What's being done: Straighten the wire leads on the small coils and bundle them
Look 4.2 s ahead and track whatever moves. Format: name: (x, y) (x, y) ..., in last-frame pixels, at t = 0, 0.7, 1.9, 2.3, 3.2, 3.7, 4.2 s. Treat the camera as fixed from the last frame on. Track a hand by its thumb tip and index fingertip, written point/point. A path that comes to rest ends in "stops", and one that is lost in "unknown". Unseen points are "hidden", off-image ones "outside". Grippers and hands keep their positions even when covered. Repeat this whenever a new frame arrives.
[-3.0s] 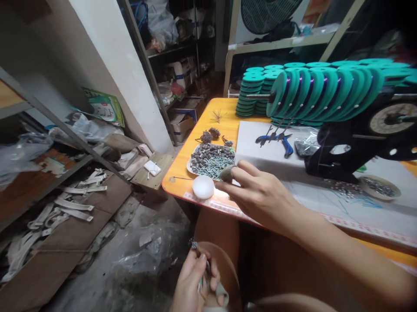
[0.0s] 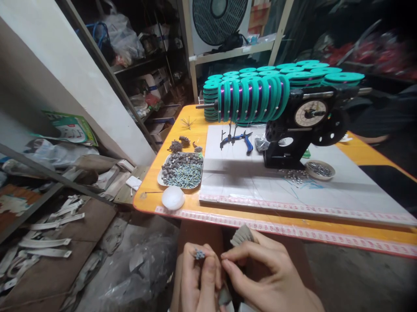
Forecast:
bundle of small blue coils: (199, 255) (181, 241) hidden (216, 255) (209, 276) (213, 271) (219, 266)
left hand: (204, 249)/(203, 260) (195, 238)/(195, 254) unknown
right hand: (228, 260)/(224, 269) (235, 250)/(229, 254) (252, 256)/(253, 268) (267, 278)/(267, 296) (261, 307)/outside (259, 284)/(264, 302) (266, 281)/(261, 289)

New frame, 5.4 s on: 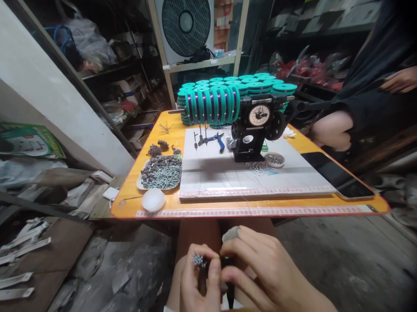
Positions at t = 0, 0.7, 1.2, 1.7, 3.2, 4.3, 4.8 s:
bundle of small blue coils: (198, 260) hidden hidden (177, 259) hidden (111, 266) (157, 259)
small coil with wire leads: hidden (207, 251) (208, 252) (209, 254) (223, 266) hidden hidden
right hand: (224, 267)/(230, 267) (218, 250)/(218, 249) unknown

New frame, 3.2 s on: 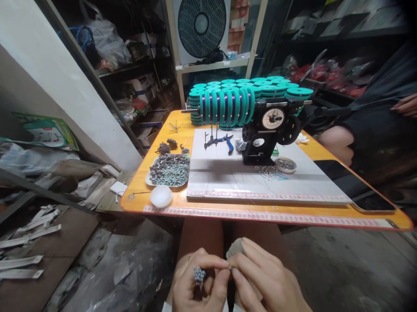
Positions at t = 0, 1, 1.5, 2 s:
bundle of small blue coils: hidden (122, 255) (165, 252) (199, 250)
right hand: (239, 266)/(233, 285) (222, 266)/(225, 294) (212, 241)/(200, 238) (218, 248)/(209, 252)

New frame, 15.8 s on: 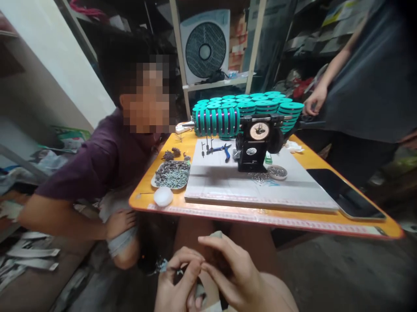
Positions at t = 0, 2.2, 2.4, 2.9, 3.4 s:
bundle of small blue coils: (163, 266) (145, 183) (156, 216) (151, 253) (152, 254)
small coil with wire leads: hidden hidden (190, 214) (193, 230) (192, 231)
left hand: (197, 257)/(199, 265) (172, 179)/(169, 184) (188, 211)/(188, 218) (193, 231)/(188, 240) (195, 231)/(189, 242)

